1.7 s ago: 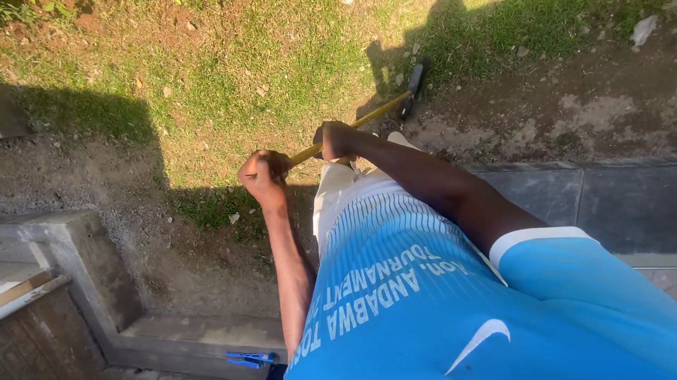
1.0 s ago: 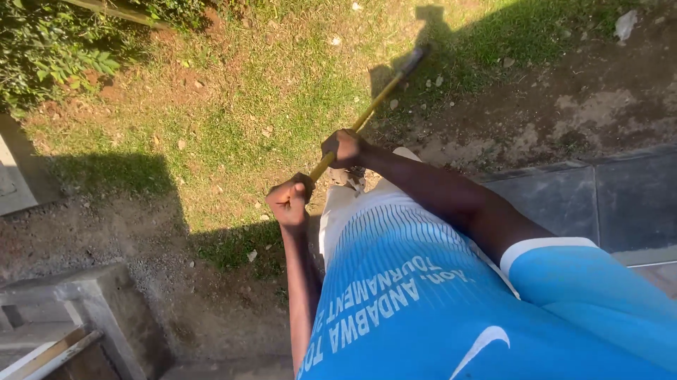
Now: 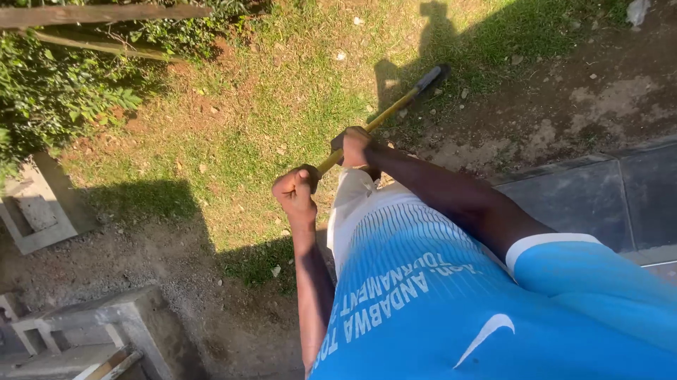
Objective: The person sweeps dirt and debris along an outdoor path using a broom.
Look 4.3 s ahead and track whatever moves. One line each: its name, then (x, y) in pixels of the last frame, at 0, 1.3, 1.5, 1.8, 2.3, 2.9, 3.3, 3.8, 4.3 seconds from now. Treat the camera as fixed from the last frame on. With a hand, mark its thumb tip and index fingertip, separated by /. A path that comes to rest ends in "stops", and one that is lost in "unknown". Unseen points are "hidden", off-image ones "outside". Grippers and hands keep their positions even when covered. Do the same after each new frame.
broom with yellow handle: (374, 123) (338, 24) outside outside outside outside outside outside outside
left hand: (304, 172)/(311, 190) (285, 59)/(284, 84) (313, 19)/(313, 44) outside/(364, 24) outside outside outside outside outside
right hand: (339, 166)/(343, 161) (323, 77)/(325, 74) (326, 42)/(330, 34) (368, 31)/(370, 24) (379, 1)/outside (364, 3)/(364, 1) outside outside outside

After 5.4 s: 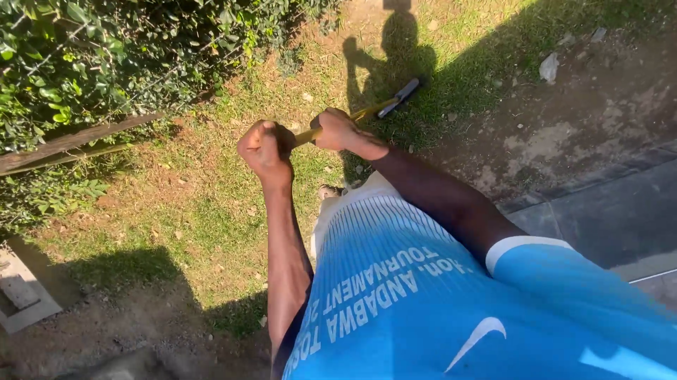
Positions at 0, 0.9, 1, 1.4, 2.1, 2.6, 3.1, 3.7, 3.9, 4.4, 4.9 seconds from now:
broom with yellow handle: (357, 116) (356, 82) (362, 95) (360, 85) (373, 113) (381, 131) (408, 156) (454, 204) (487, 196) (509, 108) (526, 41)
left hand: (267, 133)/(279, 154) (319, 114)/(314, 137) (284, 119)/(291, 146) (338, 126)/(330, 144) (291, 136)/(296, 159) (314, 136)/(315, 160) (333, 159)/(342, 177) (398, 228)/(402, 245) (440, 246)/(444, 260) (580, 195)/(556, 208) (584, 104)/(569, 128)
right hand: (318, 147)/(319, 147) (319, 121)/(319, 113) (329, 127)/(327, 122) (330, 116)/(334, 112) (328, 135)/(328, 130) (338, 144)/(341, 144) (359, 168)/(367, 165) (403, 218)/(407, 207) (431, 212)/(434, 199) (453, 138)/(465, 134) (471, 102)/(478, 96)

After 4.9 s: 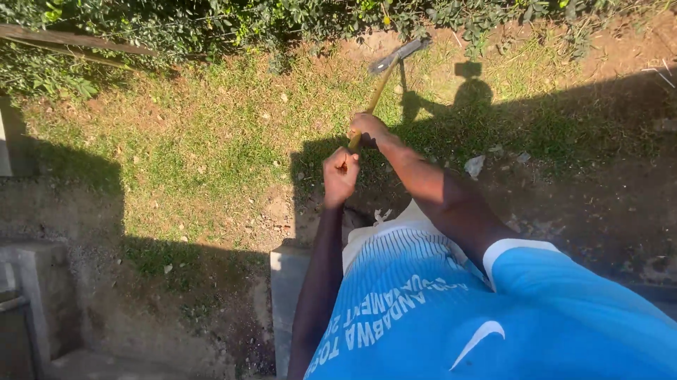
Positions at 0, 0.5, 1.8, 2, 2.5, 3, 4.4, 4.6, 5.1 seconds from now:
broom with yellow handle: (372, 104) (371, 91) (313, 87) (302, 77) (316, 89) (324, 88) (434, 41) (434, 57) (434, 70)
left hand: (354, 156)/(345, 169) (335, 142)/(335, 164) (278, 108)/(270, 121) (239, 90)/(236, 109) (234, 72)/(229, 94) (241, 86)/(240, 110) (411, 62)/(399, 81) (388, 45)/(384, 70) (376, 50)/(379, 78)
right hand: (348, 136)/(356, 135) (337, 125)/(340, 125) (295, 120)/(302, 111) (287, 107)/(295, 103) (294, 107)/(304, 106) (297, 114)/(304, 111) (390, 70)/(399, 72) (390, 82)/(400, 83) (384, 90)/(390, 91)

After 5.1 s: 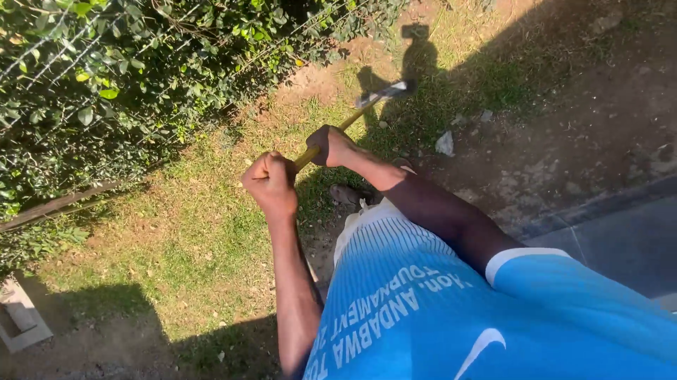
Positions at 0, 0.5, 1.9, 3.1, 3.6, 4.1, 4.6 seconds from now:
broom with yellow handle: (344, 126) (365, 134) (325, 205) (214, 356) outside outside outside
left hand: (273, 154)/(288, 175) (291, 130)/(295, 155) (271, 241)/(281, 259) (193, 355)/(202, 354) (148, 370)/(160, 374) (136, 361)/(131, 364) (100, 347)/(99, 348)
right hand: (314, 148)/(320, 147) (325, 156)/(335, 153) (303, 225)/(307, 218) (233, 333)/(232, 332) (157, 327)/(162, 323) outside outside/(74, 379)

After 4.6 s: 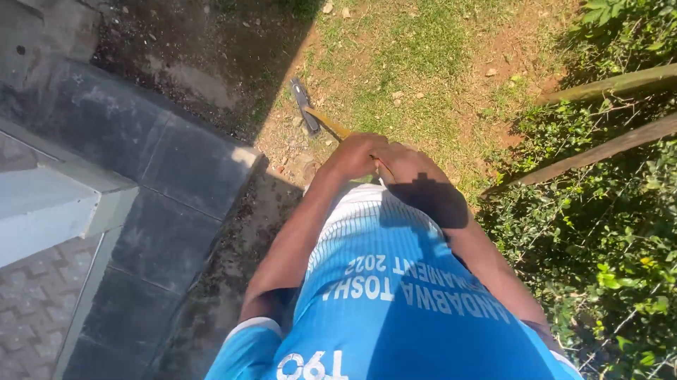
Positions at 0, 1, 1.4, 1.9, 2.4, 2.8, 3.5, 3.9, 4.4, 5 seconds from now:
broom with yellow handle: (343, 133) (369, 98) (324, 135) (382, 42) (395, 34) (378, 59) (364, 47) (327, 125) (329, 97) (325, 133)
left hand: (383, 165)/(385, 154) (402, 101)/(400, 96) (374, 114)/(369, 115) (409, 31)/(409, 25) (431, 9)/(423, 7) (413, 28)/(405, 31) (401, 4)/(398, 7) (378, 70)/(377, 75) (370, 56)/(369, 56) (360, 88)/(356, 91)
right hand: (378, 173)/(373, 160) (453, 77)/(427, 75) (429, 77)/(412, 72) outside outside outside outside (386, 21)/(383, 28) (381, 8)/(365, 6) (372, 35)/(357, 42)

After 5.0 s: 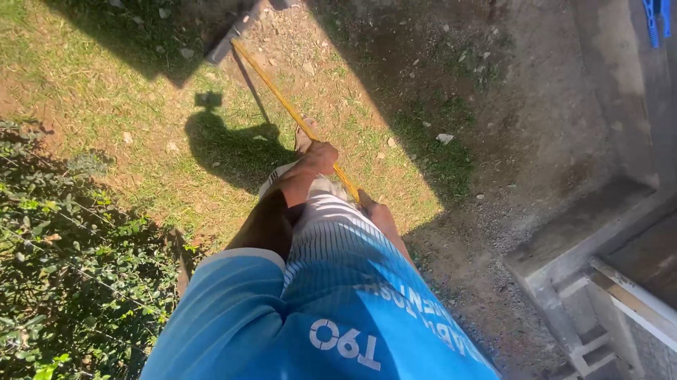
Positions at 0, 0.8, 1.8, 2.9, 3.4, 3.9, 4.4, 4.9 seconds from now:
broom with yellow handle: (296, 118) (338, 131) (376, 137) (342, 105) (324, 98) (289, 58) (300, 76) (282, 56)
left hand: (326, 168)/(325, 162) (358, 180)/(358, 176) (399, 179)/(401, 176) (372, 149)/(370, 146) (353, 152)/(356, 149) (326, 121)/(327, 118) (324, 128)/(328, 127) (312, 119)/(316, 113)
right hand: (362, 209)/(363, 191) (386, 224)/(393, 206) (441, 226)/(443, 208) (406, 189)/(407, 172) (386, 181)/(394, 173) (359, 157)/(363, 146) (366, 162)/(372, 159) (344, 140)/(344, 132)

